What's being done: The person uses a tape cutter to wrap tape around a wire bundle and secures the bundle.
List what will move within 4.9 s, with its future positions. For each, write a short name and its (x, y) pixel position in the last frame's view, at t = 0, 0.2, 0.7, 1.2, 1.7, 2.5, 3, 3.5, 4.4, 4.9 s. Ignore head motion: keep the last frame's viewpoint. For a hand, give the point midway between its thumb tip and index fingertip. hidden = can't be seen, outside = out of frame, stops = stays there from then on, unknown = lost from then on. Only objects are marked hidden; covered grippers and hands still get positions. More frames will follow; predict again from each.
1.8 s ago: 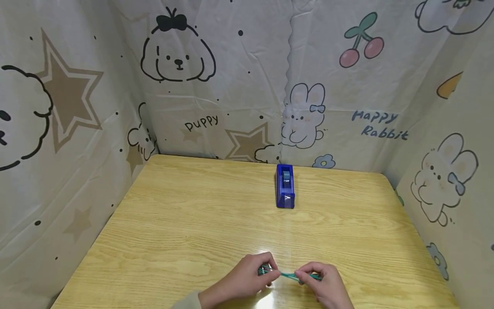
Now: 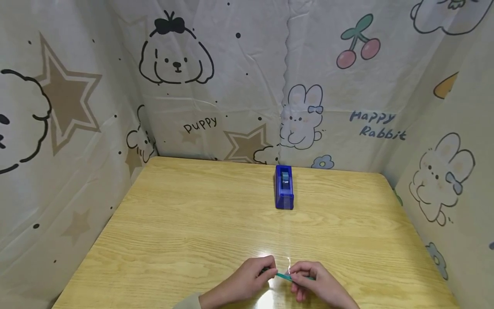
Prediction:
right hand: (287, 274) (288, 275) (288, 274) (289, 273) (293, 270) stops

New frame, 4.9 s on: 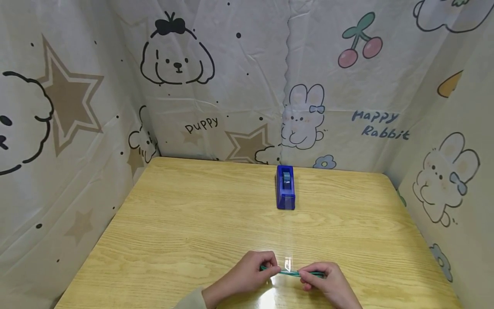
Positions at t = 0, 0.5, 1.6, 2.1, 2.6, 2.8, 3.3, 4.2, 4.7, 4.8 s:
right hand: (298, 269) (297, 268) (297, 266) (298, 262) (298, 265) (298, 265) (298, 263) (299, 262) stops

